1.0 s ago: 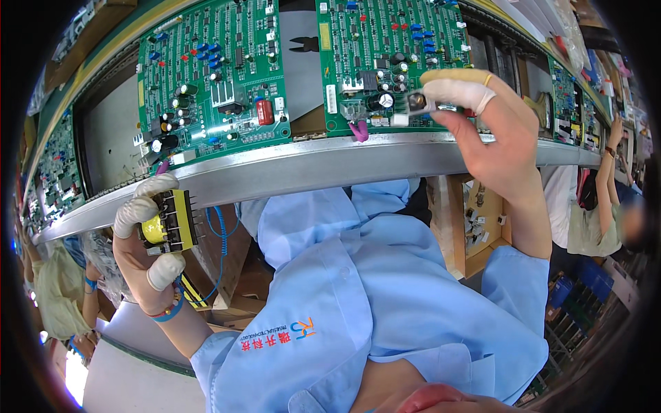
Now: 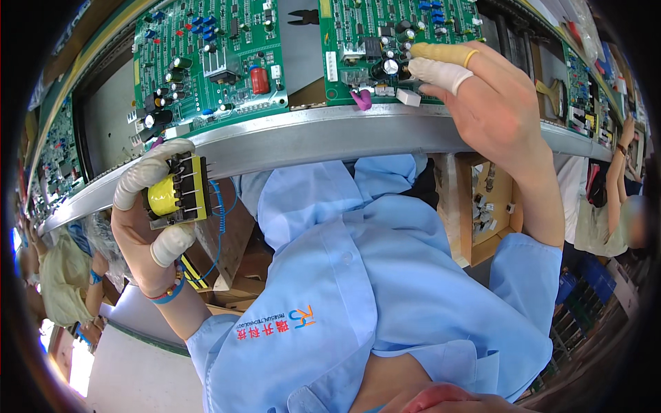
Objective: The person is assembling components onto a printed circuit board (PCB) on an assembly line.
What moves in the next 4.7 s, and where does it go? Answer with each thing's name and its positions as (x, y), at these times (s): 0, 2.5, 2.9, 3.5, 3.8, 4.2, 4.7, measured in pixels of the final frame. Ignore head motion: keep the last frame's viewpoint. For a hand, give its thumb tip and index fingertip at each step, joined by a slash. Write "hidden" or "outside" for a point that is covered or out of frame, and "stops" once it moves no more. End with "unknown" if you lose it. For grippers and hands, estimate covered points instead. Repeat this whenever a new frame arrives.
yellow transformer: (176, 192) (453, 77) (427, 56) (468, 66) stops
left hand: (188, 243)/(161, 163) (426, 78)/(505, 40) (413, 69)/(467, 19) (351, 82)/outside (112, 240)/(89, 239) (150, 249)/(148, 246) (183, 242)/(176, 230)

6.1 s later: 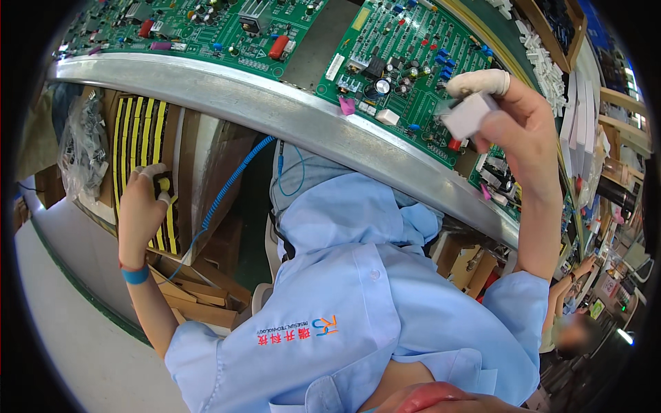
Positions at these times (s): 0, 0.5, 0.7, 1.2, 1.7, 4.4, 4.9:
yellow transformer: (162, 186) (226, 201) (233, 199) (240, 198) (243, 194) (432, 125) (441, 110)
aluminium heat sink with rectifier: (469, 116) (401, 100) (398, 100) (403, 103) (410, 103) hidden hidden
left hand: (155, 199)/(160, 170) (215, 217)/(227, 183) (233, 231)/(231, 182) (249, 238)/(241, 185) (251, 238)/(243, 160) (414, 118)/(496, 101) (426, 118)/(473, 85)
right hand: (486, 112)/(459, 90) (423, 125)/(421, 92) (423, 126)/(421, 94) (427, 129)/(422, 98) (429, 131)/(425, 101) unknown

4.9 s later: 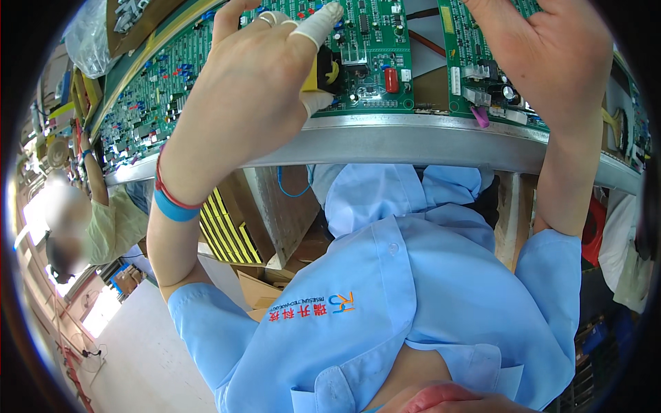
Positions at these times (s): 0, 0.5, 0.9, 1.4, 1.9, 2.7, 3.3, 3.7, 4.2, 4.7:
green circuit board: (491, 64) (491, 64) (491, 64) (491, 64) (573, 73) (636, 128) hidden hidden hidden hidden
green circuit board: (346, 52) (346, 52) (346, 52) (334, 40) (398, 27) (567, 67) hidden hidden hidden hidden
green circuit board: hidden hidden hidden (179, 86) (179, 86) (179, 86) (179, 86) (179, 86) (211, 75) (378, 31)
green circuit board: hidden hidden hidden (133, 118) (133, 118) (133, 118) (133, 118) (143, 118) (156, 104) (236, 55)
left hand: (310, 91)/(332, 20) (297, 90)/(326, 20) (309, 100)/(311, 22) (262, 32)/(225, 23) (324, 16)/outside (539, 71)/(511, 12) (369, 78)/(366, 28) (139, 91)/(135, 79) (152, 89)/(148, 80) (246, 40)/(241, 16)

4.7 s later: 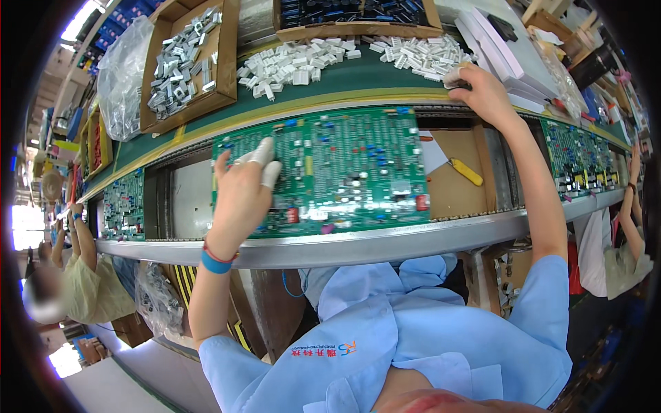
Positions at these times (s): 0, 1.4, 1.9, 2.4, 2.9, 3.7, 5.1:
green circuit board: (367, 168) (401, 169) stops
green circuit board: (263, 176) (279, 178) stops
long white connector: (452, 81) (410, 97) (356, 110) (378, 113) (382, 112) (390, 111) (390, 111)
short white connector: hidden hidden (288, 160) (342, 197) (349, 199) (360, 202) (370, 205)
left hand: (273, 165)/(269, 142) (374, 60)/(364, 55) (295, 164)/(292, 154) (346, 206)/(340, 198) (347, 200)/(337, 211) (355, 204)/(343, 214) (354, 62)/(348, 56)
right hand: (456, 95)/(451, 82) (417, 101)/(415, 95) (364, 108)/(366, 107) (395, 113)/(391, 105) (439, 70)/(438, 62) (449, 76)/(453, 73) (446, 69)/(451, 61)

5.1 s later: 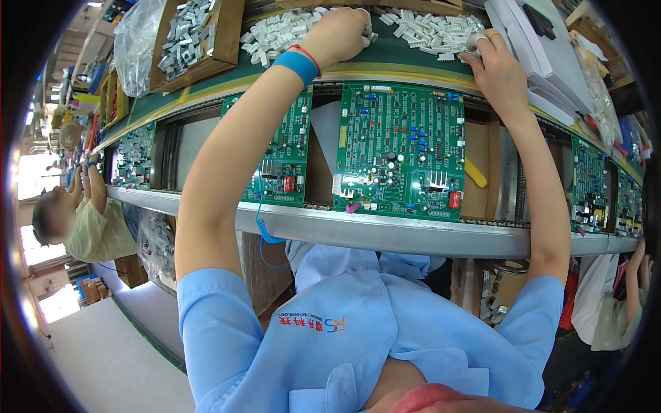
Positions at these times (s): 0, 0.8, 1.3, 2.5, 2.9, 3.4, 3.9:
long white connector: (470, 52) (262, 79) (257, 93) stops
short white connector: hidden (192, 140) (189, 171) (227, 173) hidden hidden hidden
left hand: (367, 32)/(363, 26) (197, 141)/(199, 118) (192, 175)/(196, 174) (193, 113)/(193, 124) (188, 54)/(188, 52) (184, 64)/(185, 55) (185, 48)/(183, 43)
right hand: (469, 53)/(475, 45) (273, 76)/(279, 73) (266, 85)/(271, 81) (529, 38)/(528, 31) (566, 68)/(568, 57) (546, 46)/(540, 23) (550, 41)/(550, 26)

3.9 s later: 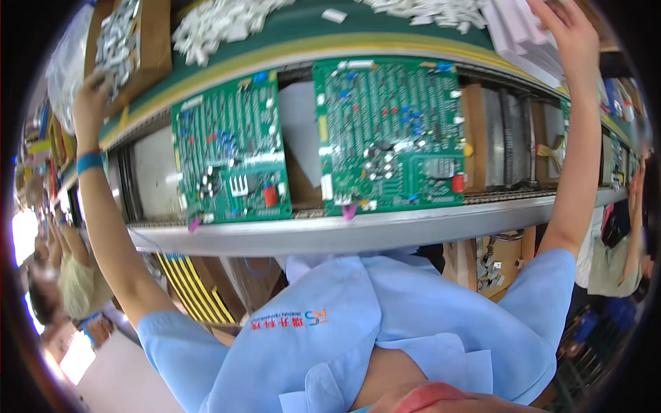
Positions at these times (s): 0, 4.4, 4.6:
small aluminium heat sink: (103, 77) (357, 181) (349, 186)
left hand: (109, 78)/(107, 73) (328, 183)/(350, 165) (316, 163)/(334, 142)

